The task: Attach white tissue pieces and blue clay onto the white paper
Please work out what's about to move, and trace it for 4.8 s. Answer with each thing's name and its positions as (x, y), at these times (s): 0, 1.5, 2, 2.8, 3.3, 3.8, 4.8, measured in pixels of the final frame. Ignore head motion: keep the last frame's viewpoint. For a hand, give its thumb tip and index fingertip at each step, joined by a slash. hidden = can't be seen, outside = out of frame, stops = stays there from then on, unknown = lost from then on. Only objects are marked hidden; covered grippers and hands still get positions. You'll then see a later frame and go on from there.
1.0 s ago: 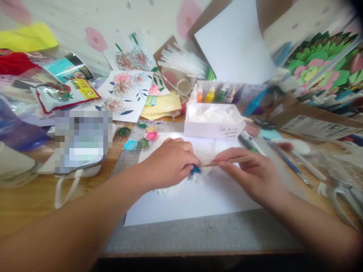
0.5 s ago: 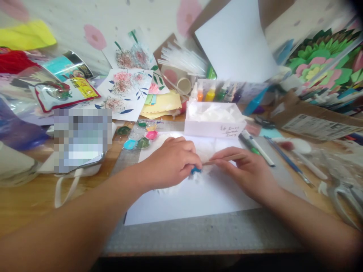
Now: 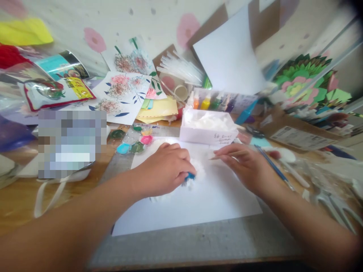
thin wooden stick: (228, 156) (221, 147) (209, 169) (213, 165) (214, 169) (234, 154) (231, 151)
left hand: (187, 172)/(196, 177) (186, 172)/(194, 177) (183, 171)/(195, 177) (183, 170)/(193, 175) (177, 167)/(183, 180) (180, 174)/(198, 183) (178, 170)/(194, 182)
right hand: (221, 155)/(219, 157) (211, 145)/(207, 155) (202, 166)/(200, 173) (206, 166)/(205, 172) (207, 170)/(205, 174) (229, 154)/(226, 158) (223, 147)/(224, 152)

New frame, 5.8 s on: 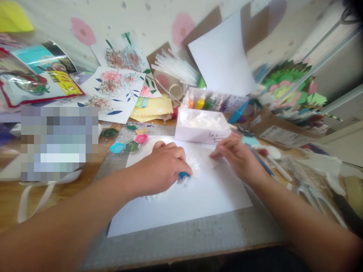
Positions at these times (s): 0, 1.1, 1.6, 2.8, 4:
thin wooden stick: (225, 150) (217, 167) (222, 153) (216, 162) (217, 162)
right hand: (218, 144)/(217, 152) (209, 168)/(201, 172) (216, 152)/(213, 157) (211, 161)/(207, 167) (209, 164)/(208, 169)

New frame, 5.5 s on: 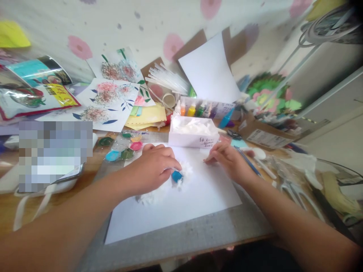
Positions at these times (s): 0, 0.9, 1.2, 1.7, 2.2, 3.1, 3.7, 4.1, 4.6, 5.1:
thin wooden stick: (216, 155) (215, 155) (205, 164) (202, 163) (194, 168) (196, 168) (201, 171) (223, 154) (217, 160) (215, 162)
left hand: (172, 168)/(182, 174) (172, 171)/(181, 178) (168, 181)/(185, 187) (168, 177)/(180, 183) (167, 177)/(181, 181) (172, 169)/(184, 173) (172, 175)/(183, 179) (175, 182)/(183, 186) (170, 188)/(183, 189) (170, 188)/(177, 186)
right hand: (212, 150)/(214, 153) (212, 149)/(211, 156) (199, 163)/(197, 169) (197, 162)/(198, 167) (189, 168)/(190, 175) (186, 174)/(184, 176) (198, 171)/(196, 175) (218, 151)/(217, 156) (212, 160)/(211, 164) (212, 163)/(210, 167)

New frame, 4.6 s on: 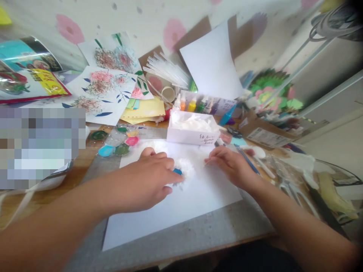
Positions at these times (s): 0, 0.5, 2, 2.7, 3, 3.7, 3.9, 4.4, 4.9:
thin wooden stick: (217, 158) (215, 160) (195, 166) (197, 160) (194, 158) (188, 164) (189, 164) (194, 166) (199, 162)
left hand: (168, 187)/(181, 188) (167, 187)/(175, 184) (171, 173)/(180, 172) (171, 169)/(181, 173) (169, 164)/(179, 169) (165, 167)/(172, 173) (166, 172)/(176, 180) (167, 172)/(180, 179) (170, 172)/(182, 174)
right hand: (212, 158)/(210, 162) (211, 161)/(209, 165) (190, 167)/(189, 173) (190, 162)/(189, 167) (190, 158)/(187, 162) (184, 163)/(183, 168) (185, 158)/(186, 164) (192, 162)/(195, 169) (196, 160)/(196, 167)

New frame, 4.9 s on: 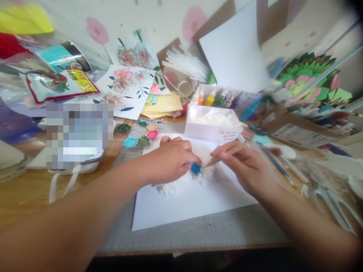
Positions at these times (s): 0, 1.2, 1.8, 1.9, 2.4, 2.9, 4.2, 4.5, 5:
thin wooden stick: (221, 157) (249, 145) (243, 143) (239, 144) (244, 141) (241, 143) (221, 157) (229, 146) (210, 160)
right hand: (218, 155)/(218, 162) (246, 144)/(241, 150) (238, 141)/(233, 147) (235, 142)/(231, 147) (243, 134)/(240, 141) (240, 138)/(233, 144) (215, 157)/(210, 161) (225, 145)/(220, 149) (207, 157)/(204, 162)

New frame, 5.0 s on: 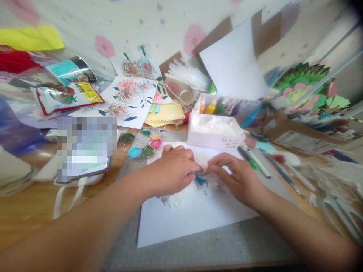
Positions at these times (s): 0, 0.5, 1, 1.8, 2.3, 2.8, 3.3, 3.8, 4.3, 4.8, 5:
thin wooden stick: (216, 169) (226, 159) (223, 164) (241, 164) (229, 164) (235, 157) (222, 162) (230, 158) (223, 174) (225, 170) (237, 158)
right hand: (212, 165)/(210, 171) (224, 158)/(220, 164) (220, 161)/(218, 168) (237, 161)/(234, 166) (224, 164)/(220, 171) (233, 154)/(231, 159) (220, 162)/(217, 165) (227, 155)/(221, 161) (218, 177)/(215, 178) (223, 171)/(218, 176) (236, 157)/(232, 163)

